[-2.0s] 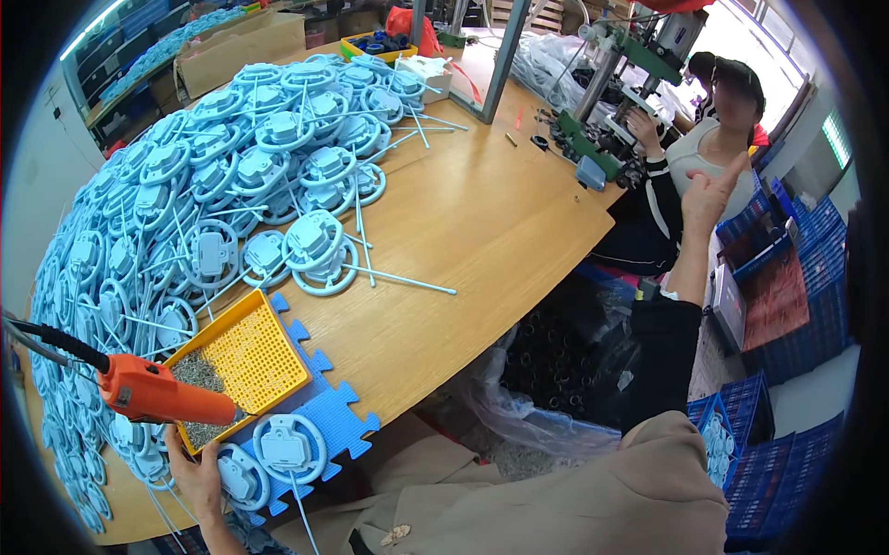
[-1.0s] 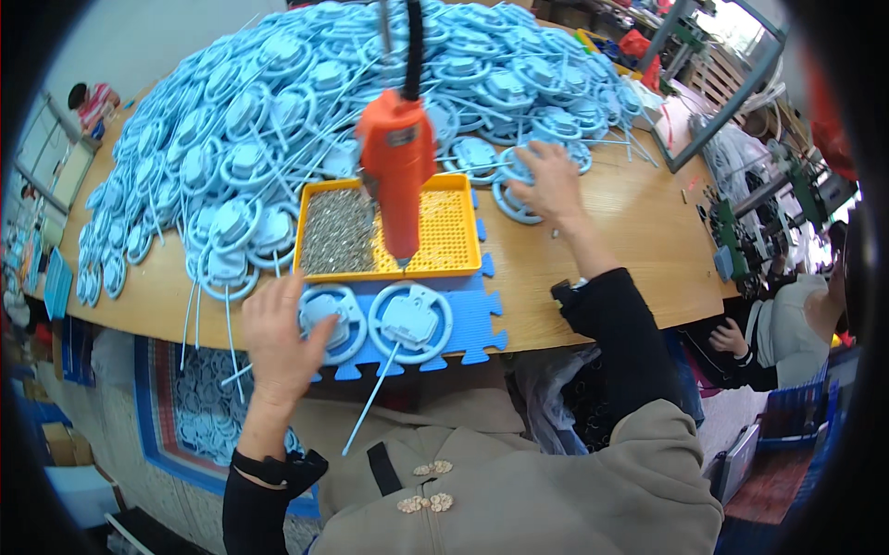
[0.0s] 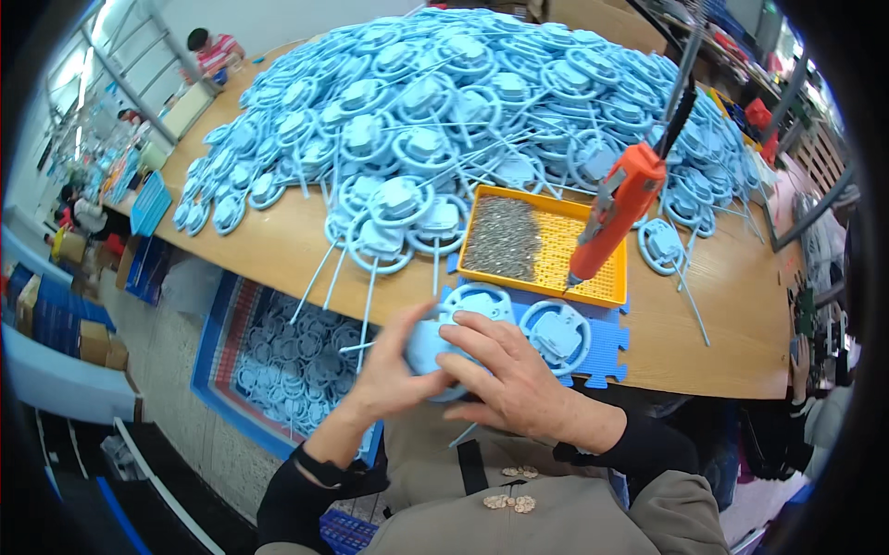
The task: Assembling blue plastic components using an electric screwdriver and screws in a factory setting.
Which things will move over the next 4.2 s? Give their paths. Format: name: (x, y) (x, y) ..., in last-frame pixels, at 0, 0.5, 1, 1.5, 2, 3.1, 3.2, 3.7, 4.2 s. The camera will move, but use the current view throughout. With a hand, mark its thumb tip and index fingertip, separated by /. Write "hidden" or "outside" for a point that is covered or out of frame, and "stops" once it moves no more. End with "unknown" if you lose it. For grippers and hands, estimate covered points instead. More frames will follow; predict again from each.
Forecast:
light blue plastic wheel with rod: (438, 352) (281, 222) (291, 220) stops
light blue plastic wheel with rod: (661, 246) (651, 238) (665, 250) (650, 304) (625, 234) stops
plastic-lined blue crate of black rings: (692, 414) (692, 414) (692, 414) (692, 414) (692, 414) (678, 464) stops
left hand: (440, 369)/(418, 293) (288, 220)/(272, 204) (482, 340)/(493, 298) (538, 356)/(553, 303) (523, 355)/(556, 312) (560, 440)/(597, 410) (565, 439)/(604, 409) (655, 474)/(686, 452) (596, 503)/(632, 482)
right hand: (463, 410)/(456, 365) (665, 264)/(676, 250) (688, 291)/(689, 291) (671, 343)/(671, 340) (649, 441)/(672, 425) (598, 467)/(606, 465) (599, 464)/(609, 459) (553, 433)/(555, 425) (664, 436)/(668, 423)

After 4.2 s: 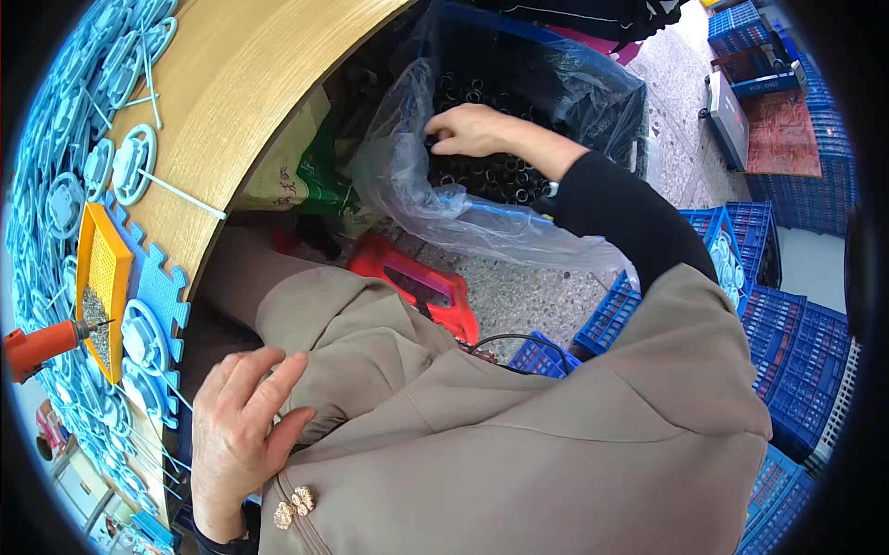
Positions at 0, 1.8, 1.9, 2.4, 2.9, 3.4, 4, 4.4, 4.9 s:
orange electric screwdriver: (42, 347) (42, 347) (42, 347) (42, 347) (24, 321) hidden (17, 253) (23, 265) (27, 265)
light blue plastic wheel with rod: (144, 388) (144, 388) (144, 388) (144, 388) (142, 393) (133, 402) stops
right hand: (435, 152)/(428, 133) (163, 548)/(149, 532) (156, 537)/(141, 520) (70, 378)/(51, 363) (58, 344)/(48, 321) (50, 287)/(38, 266) (47, 276)/(43, 253) (45, 285)/(52, 260) (52, 286)/(56, 272)

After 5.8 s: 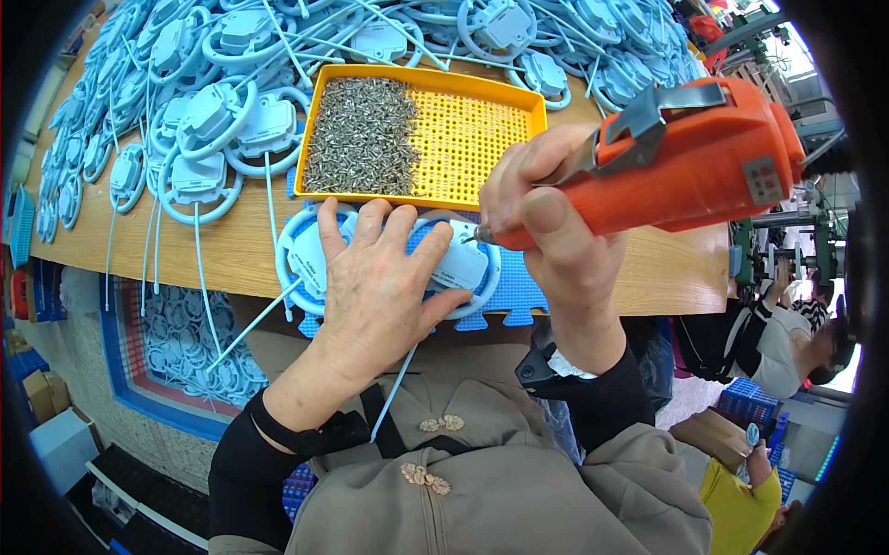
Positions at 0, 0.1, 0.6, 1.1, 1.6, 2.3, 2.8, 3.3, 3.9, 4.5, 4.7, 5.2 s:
orange electric screwdriver: (660, 164) (655, 159) (688, 106) (651, 100) (673, 100) (270, 133) (463, 58) (649, 89) (635, 86) (198, 327) (242, 253) (198, 204)
light blue plastic wheel with rod: (320, 258) (320, 258) (320, 258) (337, 257) (360, 257) (361, 257) (318, 276) hidden hidden hidden hidden hidden
light blue plastic wheel with rod: (215, 115) (215, 115) (215, 115) (215, 115) (215, 115) (215, 115) (215, 115) (215, 115) (210, 131) (367, 264) (370, 269) (362, 279)
left hand: (451, 297)/(445, 230) (453, 296)/(446, 230) (459, 307)/(451, 237) (334, 305)/(299, 236) (365, 293)/(333, 227) (379, 289)/(341, 223) (330, 311)/(296, 247) (193, 179)/(162, 128) (208, 153)/(178, 123) (388, 292)/(347, 233) stops
right hand: (514, 204)/(525, 158) (508, 205)/(524, 159) (599, 109)/(599, 91) (564, 102)/(561, 93) (585, 89)/(584, 76) (342, 206)/(375, 152) (468, 123)/(457, 97) (562, 87)/(566, 84) (566, 87)/(561, 84) (371, 282)/(362, 164) (292, 279)/(312, 194) (283, 254)/(296, 220)

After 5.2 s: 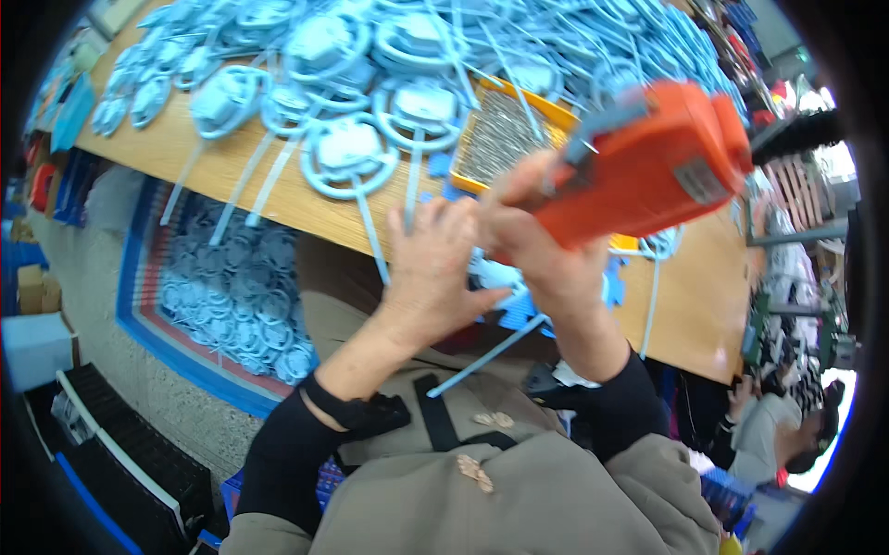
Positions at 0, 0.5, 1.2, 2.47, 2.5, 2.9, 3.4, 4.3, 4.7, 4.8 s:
orange electric screwdriver: (632, 169) (737, 190) (718, 191) (704, 240) (700, 235) (770, 230) (729, 212) (773, 237) (749, 237) (742, 241)
light blue plastic wheel with rod: (569, 295) (569, 295) (569, 295) (569, 295) (569, 295) (569, 295) (588, 292) hidden hidden hidden
light blue plastic wheel with rod: (493, 271) (237, 133) (197, 102) stops
light blue plastic wheel with rod: hidden hidden (412, 273) (511, 261) (512, 261) (364, 273) hidden hidden hidden hidden
light blue plastic wheel with rod: (349, 153) (349, 153) (349, 153) (349, 153) (349, 153) (349, 153) (349, 153) (357, 149) (438, 234) (503, 263)
left hand: (499, 293)/(487, 227) (231, 182)/(206, 133) (417, 284)/(388, 244) (505, 295)/(521, 231) (505, 294)/(523, 230) (374, 312)/(369, 237) (581, 338)/(582, 265) (381, 176)/(341, 121) (432, 274)/(433, 190) (484, 307)/(512, 223)
right hand: (494, 222)/(514, 200) (698, 177)/(681, 153) (674, 173)/(671, 167) (583, 250)/(598, 225) (586, 248)/(597, 224) (734, 205)/(732, 196) (684, 191)/(682, 184) (757, 220)/(745, 193) (740, 242)/(705, 195) (722, 251)/(679, 198)

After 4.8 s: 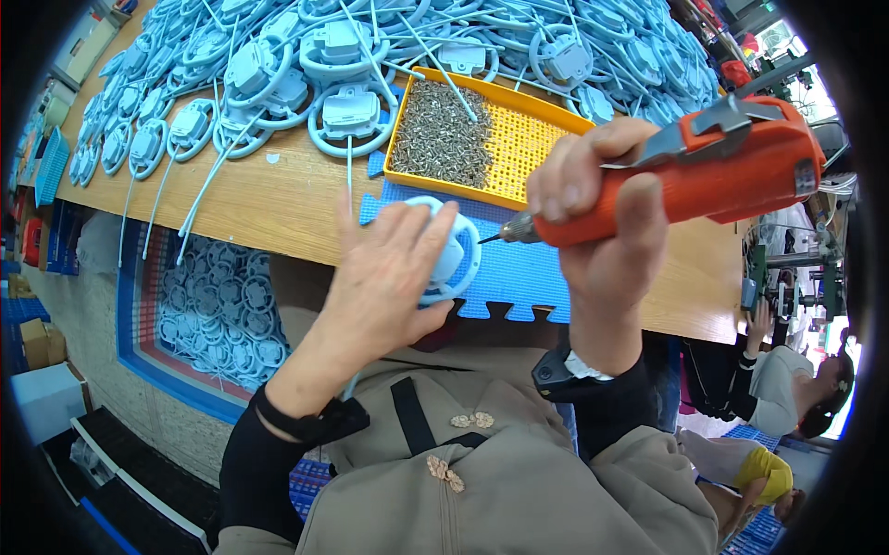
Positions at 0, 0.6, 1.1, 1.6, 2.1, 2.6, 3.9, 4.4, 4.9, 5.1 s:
orange electric screwdriver: (688, 173) (624, 138) (700, 155) (691, 158) (693, 168) (695, 183) (737, 176) (693, 160) (712, 166) (748, 192)
light blue plastic wheel with rod: (433, 250) (436, 250) (441, 247) (445, 247) (470, 251) (477, 255) (314, 296) hidden hidden hidden
light blue plastic wheel with rod: (350, 117) (350, 117) (350, 117) (350, 117) (350, 117) (350, 117) (350, 117) (342, 121) (492, 259) (514, 257)
left hand: (432, 298)/(441, 207) (443, 296)/(453, 189) (434, 281)/(435, 217) (436, 286)/(439, 218) (457, 291)/(467, 224) (478, 288)/(485, 227) (327, 305)/(308, 242) (318, 184)/(308, 187) (408, 291)/(409, 281) (455, 285)/(464, 250)
right hand: (660, 190)/(596, 139) (549, 162)/(528, 129) (657, 149)/(645, 131) (657, 156)/(636, 138) unknown

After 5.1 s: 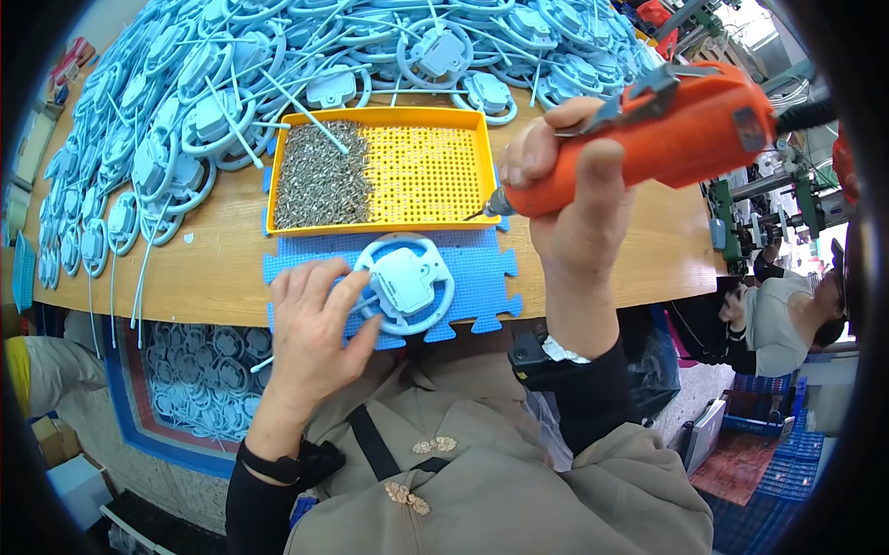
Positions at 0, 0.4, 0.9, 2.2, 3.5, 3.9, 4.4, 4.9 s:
orange electric screwdriver: (642, 139) (582, 178) (563, 193) (577, 189) (475, 132) (446, 120) (395, 103) (371, 99)
left hand: (367, 320)/(361, 286) (425, 306)/(409, 245) (432, 294)/(430, 261) (427, 305)/(415, 249) (393, 312)/(389, 252) (261, 396)/(232, 353) (227, 371)/(215, 352) (255, 362)/(247, 351)
right hand: (594, 151)/(561, 111) (503, 232)/(471, 176) (572, 267)/(470, 178) (510, 248)/(468, 181) (438, 217)/(465, 141) (427, 193)/(454, 118) (416, 203)/(448, 123) (449, 226)/(474, 164)

